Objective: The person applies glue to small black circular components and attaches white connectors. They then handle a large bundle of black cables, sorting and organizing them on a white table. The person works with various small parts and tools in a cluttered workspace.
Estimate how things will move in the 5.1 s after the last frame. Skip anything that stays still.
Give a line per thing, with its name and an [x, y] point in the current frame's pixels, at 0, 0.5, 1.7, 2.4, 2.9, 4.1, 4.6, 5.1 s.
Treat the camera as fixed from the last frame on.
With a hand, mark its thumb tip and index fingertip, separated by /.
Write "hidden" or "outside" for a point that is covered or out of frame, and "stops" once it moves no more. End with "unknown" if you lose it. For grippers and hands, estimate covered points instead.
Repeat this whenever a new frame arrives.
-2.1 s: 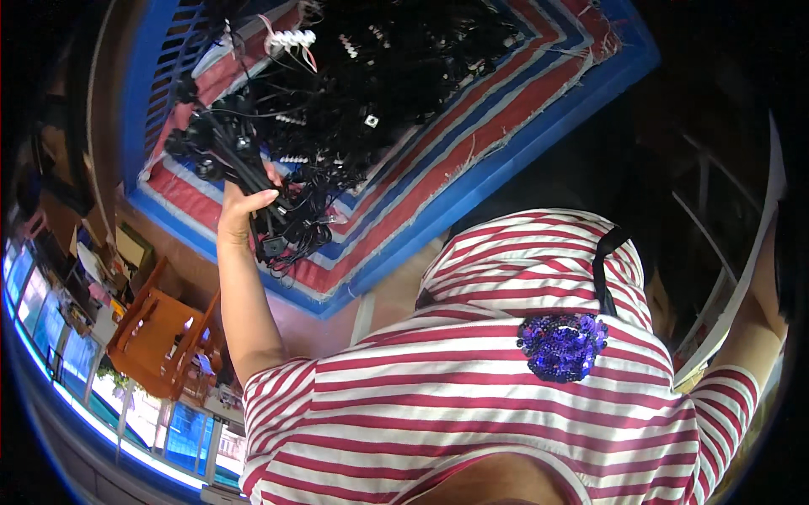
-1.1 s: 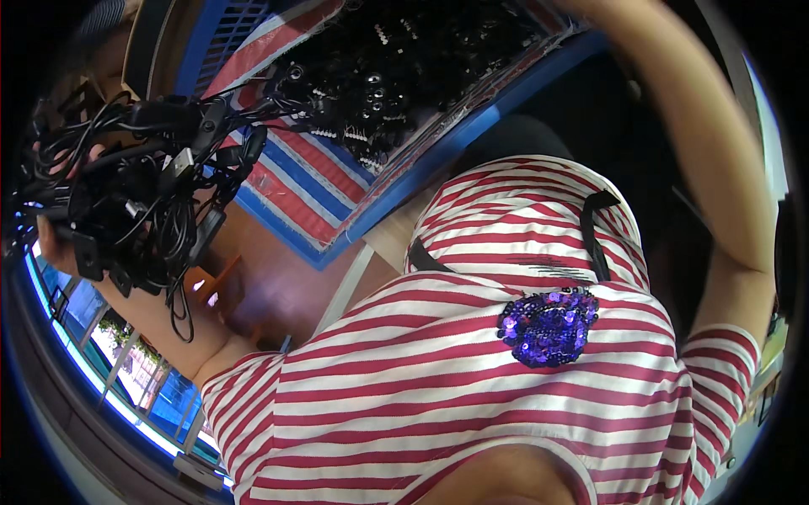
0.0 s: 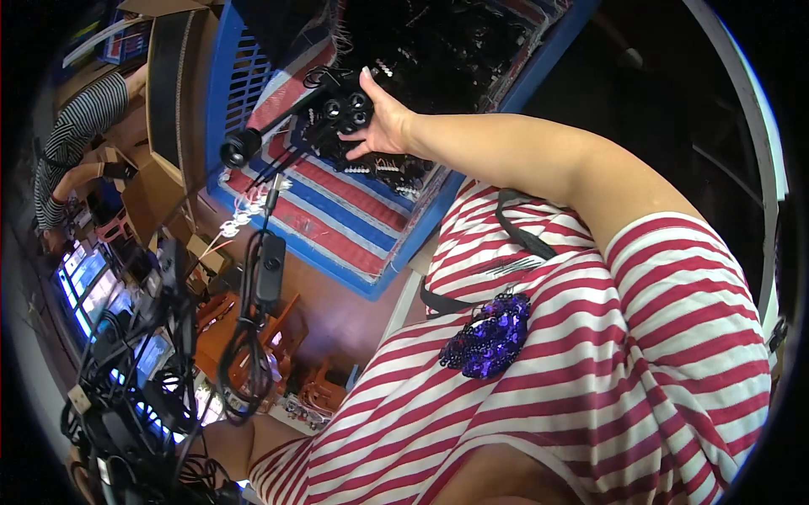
bundle of black cables: [139, 391] [194, 423] [203, 187] hidden hidden hidden hidden hidden
left hand: [88, 364]/[64, 308] [114, 403]/[78, 353] [109, 287]/[115, 202] unknown
right hand: [362, 68]/[344, 94] [317, 39]/[314, 43] [94, 350]/[71, 293] unknown

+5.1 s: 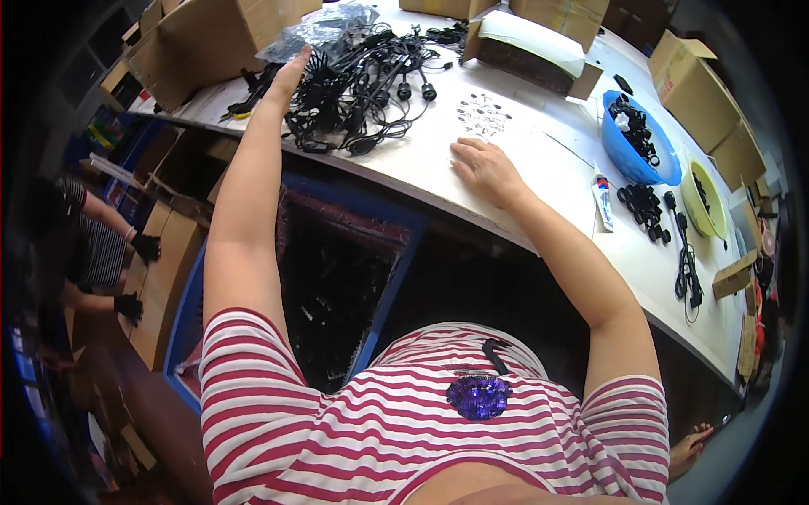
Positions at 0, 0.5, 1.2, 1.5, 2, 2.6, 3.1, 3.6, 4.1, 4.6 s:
bundle of black cables: [354, 88] [376, 84] [362, 89] [358, 92] [348, 86] [372, 99] [369, 103] [373, 99] [359, 109] [379, 106]
left hand: [309, 48]/[306, 60] [362, 100]/[354, 96] [354, 67]/[337, 73] [352, 76]/[343, 88] [345, 60]/[338, 63] [369, 57]/[357, 51] [348, 86]/[353, 86] [362, 105]/[361, 76] [317, 101]/[318, 115] [424, 57]/[416, 67]
right hand: [456, 163]/[455, 147] [459, 164]/[458, 151] [363, 84]/[395, 88] [357, 88]/[364, 89] [349, 87]/[348, 75] [392, 80]/[391, 73] [385, 90]/[413, 81] [397, 70]/[396, 67] [385, 91]/[385, 93] [414, 92]/[405, 85]

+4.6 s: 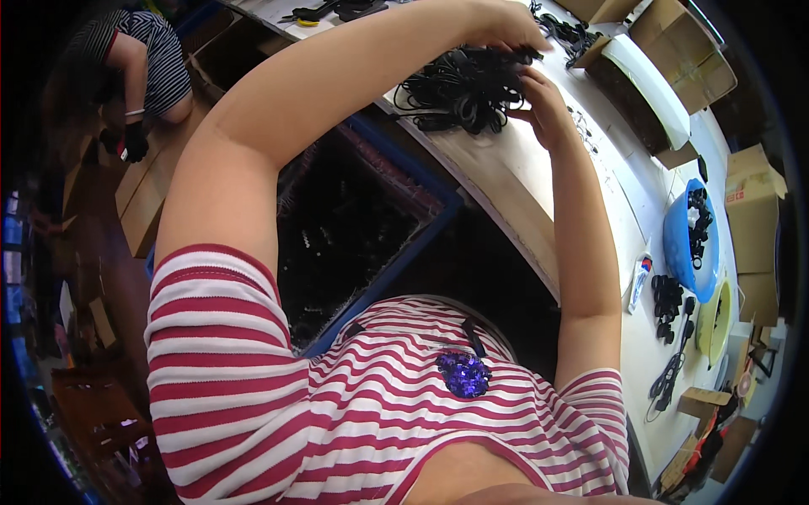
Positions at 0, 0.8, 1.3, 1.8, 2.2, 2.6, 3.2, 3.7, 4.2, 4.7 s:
bundle of black cables: [470, 76] [459, 61] [477, 57] [485, 70] stops
small white connector strip: hidden hidden [420, 38] [450, 34] [446, 33] [457, 30] [461, 18] [399, 15] hidden hidden
left hand: [546, 51]/[531, 56] [440, 17]/[420, 20] [429, 24]/[426, 33] [444, 42]/[441, 38] [439, 35]/[437, 35] [450, 30]/[450, 29] [456, 18]/[455, 19] [395, 13]/[396, 14] [464, 58]/[459, 40] [452, 43]/[465, 29]
right hand: [515, 79]/[507, 65] [488, 86]/[483, 90] [452, 86]/[452, 73] [500, 42]/[495, 33] [450, 36]/[455, 36] [462, 27]/[469, 27] [507, 20]/[510, 27] outside [610, 2]/[601, 4] [516, 34]/[513, 29]

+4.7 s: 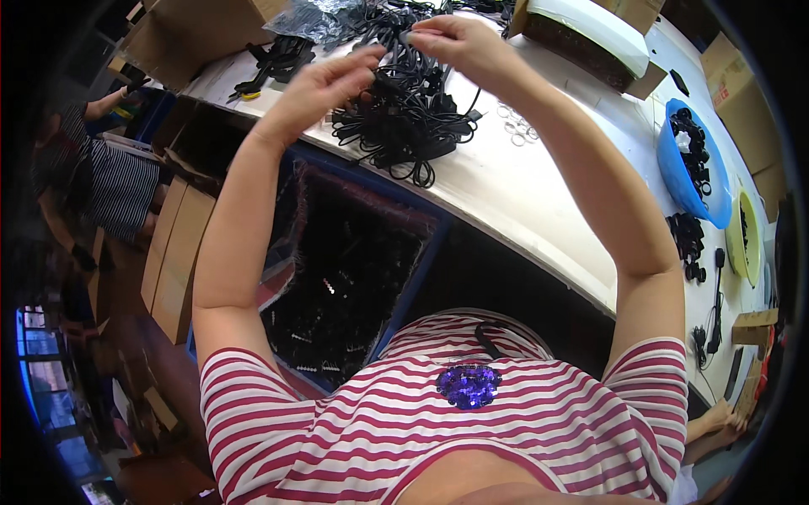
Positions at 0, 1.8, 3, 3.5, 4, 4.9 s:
small white connector strip: hidden hidden [347, 76] [345, 84] [345, 82] [334, 88]
left hand: [363, 76]/[372, 54] [348, 74]/[354, 74] [339, 83]/[340, 76] [335, 86]/[337, 83] [338, 89]/[339, 78] [326, 87]/[325, 84]

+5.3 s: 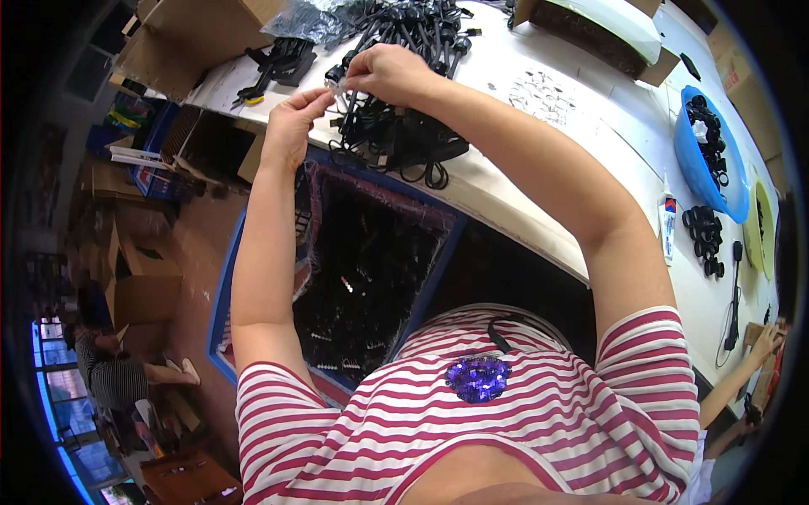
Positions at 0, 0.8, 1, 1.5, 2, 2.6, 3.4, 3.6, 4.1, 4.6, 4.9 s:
left hand: [329, 95]/[331, 91] [335, 92]/[331, 87] [330, 94]/[333, 92] [331, 98]/[330, 90] [326, 97]/[329, 90] [330, 98]/[327, 91] [348, 51]/[345, 44] [374, 24]/[366, 22] outside/[362, 0] [367, 3]/outside [387, 12]/[390, 4]
right hand: [347, 88]/[351, 82] [348, 81]/[353, 76] [346, 85]/[355, 87] [348, 75]/[355, 65] [342, 101]/[347, 90] [347, 92]/[349, 91] [384, 177]/[383, 168] [410, 270]/[407, 265] [410, 255]/[402, 254] [431, 55]/[428, 60] outside

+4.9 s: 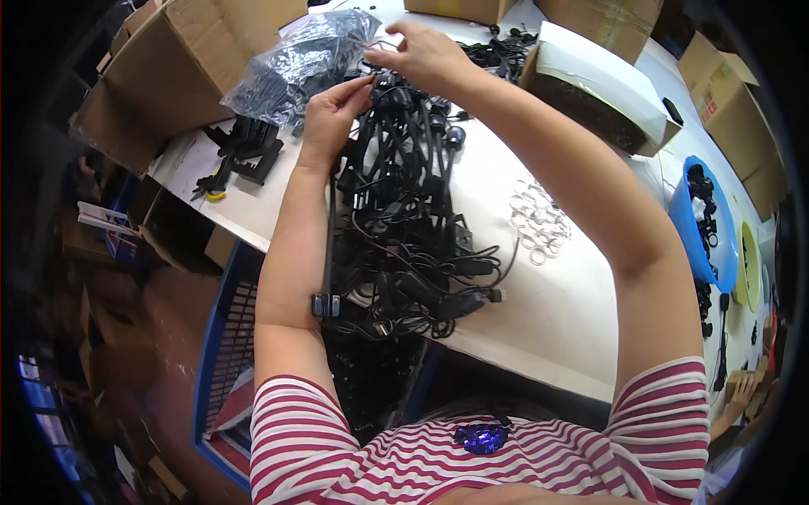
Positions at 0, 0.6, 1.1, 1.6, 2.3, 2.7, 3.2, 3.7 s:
left hand: [369, 90]/[372, 79] [362, 70]/[360, 54] [376, 70]/[376, 68] [373, 70]/[376, 64] [376, 66]/[380, 64] [370, 59]/[368, 51] [380, 71]/[381, 67] [371, 68]/[369, 62]
right hand: [374, 57]/[397, 36] [426, 57]/[425, 57] [407, 62]/[401, 58] [387, 67]/[392, 66] [390, 65]/[397, 67] [387, 60]/[390, 61] [388, 74]/[389, 72] [386, 69]/[386, 67]

